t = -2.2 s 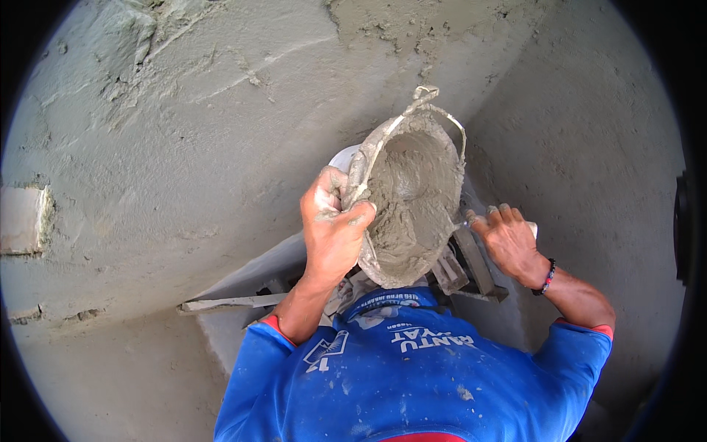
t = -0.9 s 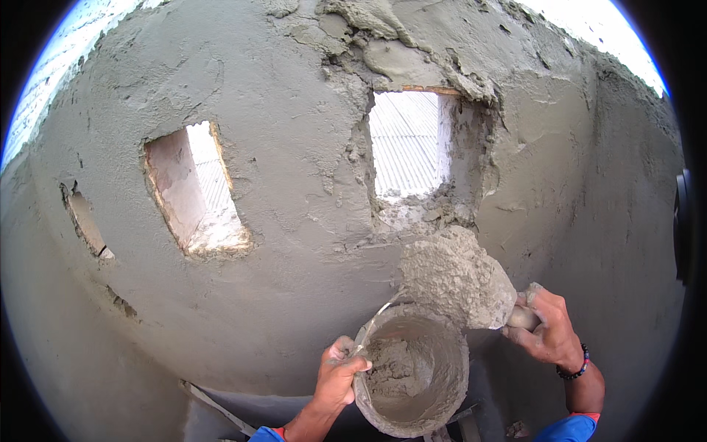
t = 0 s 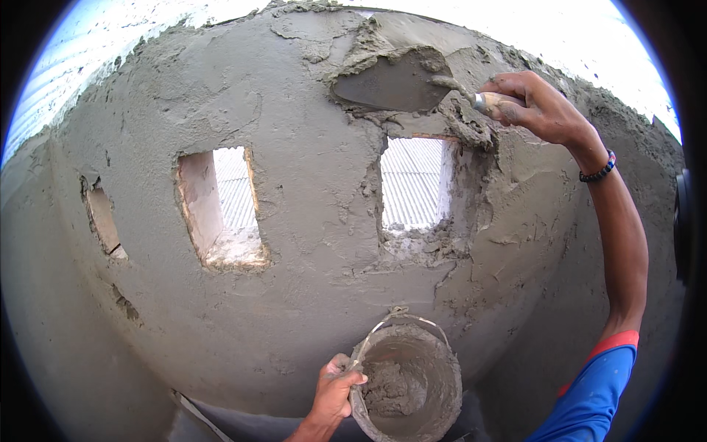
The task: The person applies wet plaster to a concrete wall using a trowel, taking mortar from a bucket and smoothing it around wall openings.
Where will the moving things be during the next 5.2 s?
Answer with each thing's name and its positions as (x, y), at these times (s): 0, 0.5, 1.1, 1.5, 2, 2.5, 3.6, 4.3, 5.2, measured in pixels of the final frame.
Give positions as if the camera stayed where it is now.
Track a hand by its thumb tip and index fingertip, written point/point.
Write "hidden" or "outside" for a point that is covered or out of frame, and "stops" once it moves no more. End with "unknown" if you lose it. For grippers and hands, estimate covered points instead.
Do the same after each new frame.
mortar bucket with wire handle: (405, 382) (404, 381) (405, 380) (406, 384) (407, 386) (403, 387) (401, 389) (405, 386) (409, 397)
steel trowel with wooden handle: (431, 86) (396, 32) (506, 62) (453, 84) (546, 84) (373, 90) (479, 89) (359, 68) (560, 198)
left hand: (363, 377)/(353, 369) (358, 378)/(348, 368) (360, 377)/(348, 368) (361, 379)/(351, 370) (362, 380)/(351, 371) (368, 383)/(356, 375) (364, 384)/(354, 377) (372, 385)/(361, 380) (381, 392)/(371, 384)
right hand: (487, 114)/(482, 99) (446, 24)/(458, 38) (545, 67)/(552, 89) (503, 110)/(508, 109) (574, 98)/(569, 112) (429, 73)/(442, 77) (526, 97)/(527, 94) (414, 79)/(427, 66) (590, 231)/(581, 242)

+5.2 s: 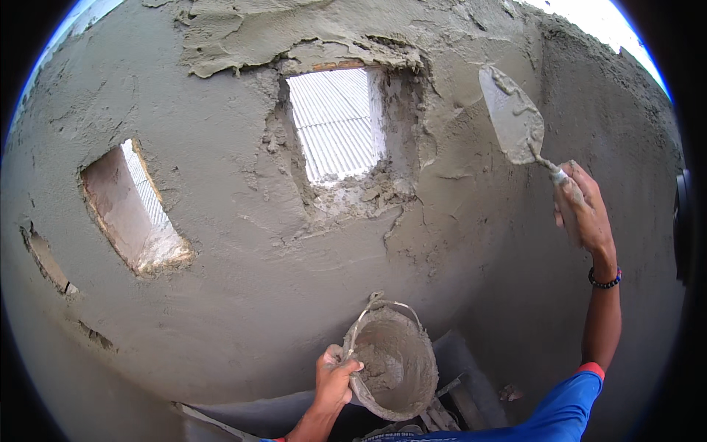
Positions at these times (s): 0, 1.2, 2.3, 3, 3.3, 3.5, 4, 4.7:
mortar bucket with wire handle: (390, 364) (408, 348) (420, 341) (445, 354) (437, 344) (434, 342) (437, 344) (437, 347)
steel trowel with wooden handle: (527, 138) (451, 350) (432, 374) (538, 142) (459, 49) (453, 39) (452, 12) (525, 48)
left hand: (360, 363)/(347, 357) (388, 349)/(381, 343) (388, 343)/(380, 333) (394, 344)/(381, 331) (382, 339)/(370, 326) stops
right hand: (565, 175)/(553, 186) (487, 357)/(475, 346) (455, 388)/(450, 373) (583, 227)/(576, 188) (516, 90)/(496, 68) (505, 74)/(490, 53) (499, 25)/(497, 30) (557, 64)/(554, 81)

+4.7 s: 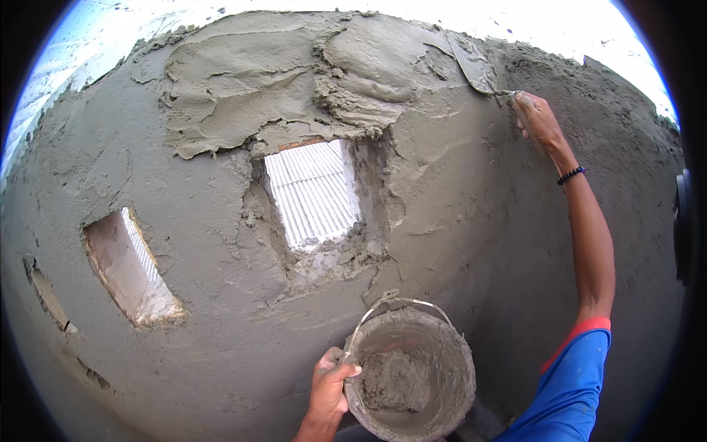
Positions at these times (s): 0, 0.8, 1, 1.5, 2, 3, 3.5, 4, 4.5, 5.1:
mortar bucket with wire handle: (409, 373) (399, 381) (394, 383) (384, 387) (385, 389) (382, 390) (382, 395) (381, 397) (382, 398) (390, 396)
steel trowel with wooden handle: (484, 80) (504, 95) (446, 72) (379, 91) (457, 65) (476, 168) (490, 179) (505, 111) (489, 193) (441, 375)
left hand: (356, 368)/(345, 356) (352, 379)/(340, 370) (353, 380)/(340, 373) (344, 387)/(334, 380) (345, 387)/(332, 382) (344, 395)/(332, 387) (342, 397)/(332, 392) (343, 402)/(334, 394) (348, 404)/(339, 398) (364, 395)/(356, 388)
right hand: (516, 92)/(514, 109) (529, 115)/(523, 128) (491, 90)/(482, 110) (431, 98)/(438, 95) (486, 78)/(486, 90) (499, 199)/(489, 205) (503, 205)/(495, 216) (519, 141)/(511, 155) (498, 217)/(487, 221) (472, 393)/(465, 382)

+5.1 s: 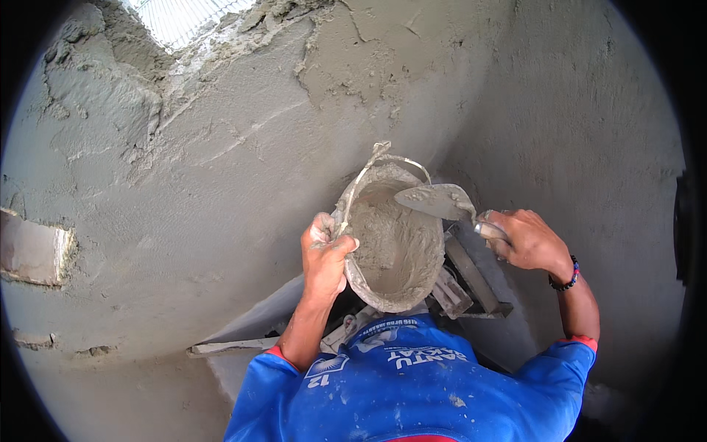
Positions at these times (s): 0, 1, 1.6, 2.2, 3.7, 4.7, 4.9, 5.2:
mortar bucket with wire handle: (390, 238) (441, 216) (438, 200) (440, 200) (439, 196) (430, 208) stops
steel trowel with wooden handle: (455, 206) (458, 243) (429, 254) (509, 186) hidden hidden hidden hidden
left hand: (354, 239)/(342, 231) (412, 207)/(409, 195) (423, 211)/(416, 201) (387, 188)/(376, 169) (385, 189)/(376, 175) (383, 198)/(371, 190) (380, 203)/(368, 193) (381, 204)/(371, 193)
right hand: (497, 240)/(488, 221) (498, 257)/(490, 245) (456, 276)/(446, 255) (528, 227)/(537, 206) unknown

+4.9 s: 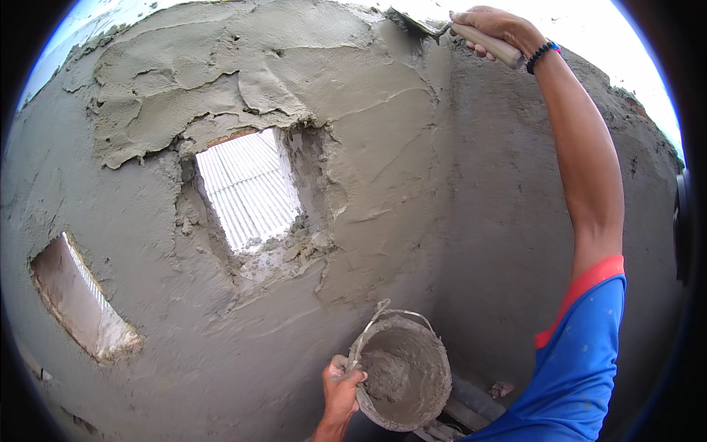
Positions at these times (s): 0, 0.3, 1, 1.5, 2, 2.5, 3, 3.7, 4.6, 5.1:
mortar bucket with wire handle: (400, 372) (400, 374) (399, 375) (403, 376) (394, 381) (387, 392) (391, 393) (373, 401) (348, 415) (346, 416)
steel trowel with wooden handle: (436, 30) (425, 30) (427, 62) (446, 81) (452, 151) (434, 146) (428, 274) (418, 322) (340, 344) (381, 391)
left hand: (363, 373)/(354, 366) (365, 374)/(356, 367) (364, 375)/(356, 370) (366, 374)/(357, 370) (363, 384)/(355, 378) (358, 396)/(349, 391) (361, 399)/(351, 396) (351, 408)/(341, 407) (328, 422)/(317, 421) (322, 420)/(312, 418)
right hand: (457, 17)/(463, 32) (442, 30)/(445, 39) (450, 68)/(447, 82) (458, 103)/(460, 105) (461, 172)/(454, 177) (446, 176)/(446, 174) (431, 289)/(427, 289) (431, 338)/(429, 338) (359, 368)/(362, 359) (416, 403)/(406, 395)

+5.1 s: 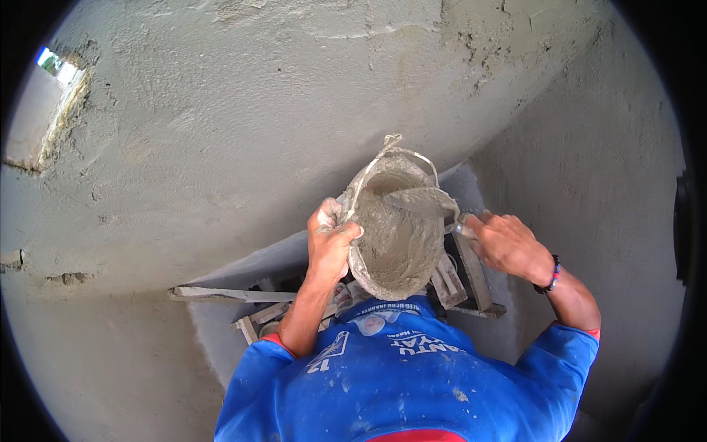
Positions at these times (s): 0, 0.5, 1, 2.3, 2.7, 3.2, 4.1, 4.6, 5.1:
mortar bucket with wire handle: (394, 229) (403, 227) (431, 218) (396, 211) (398, 202) (397, 204) (382, 209) (347, 206) (349, 207)
steel trowel with wooden handle: (444, 208) (424, 250) (456, 217) (495, 167) (454, 41) (463, 30) (438, 90) (344, 66) (492, 19)
left hand: (360, 228)/(348, 221) (370, 218)/(361, 211) (410, 207)/(400, 194) (325, 223)/(304, 205) (320, 233)/(297, 214) (320, 231)/(294, 211) (319, 235)/(299, 223) (302, 234)/(285, 227) (302, 232)/(286, 226)
right hand: (480, 242)/(472, 225) (463, 264)/(455, 254) (489, 228)/(478, 205) (535, 212)/(533, 175) (515, 105)/(499, 88) (536, 71)/(522, 65) (463, 146)/(443, 143) (363, 124)/(375, 118) (496, 52)/(494, 64)

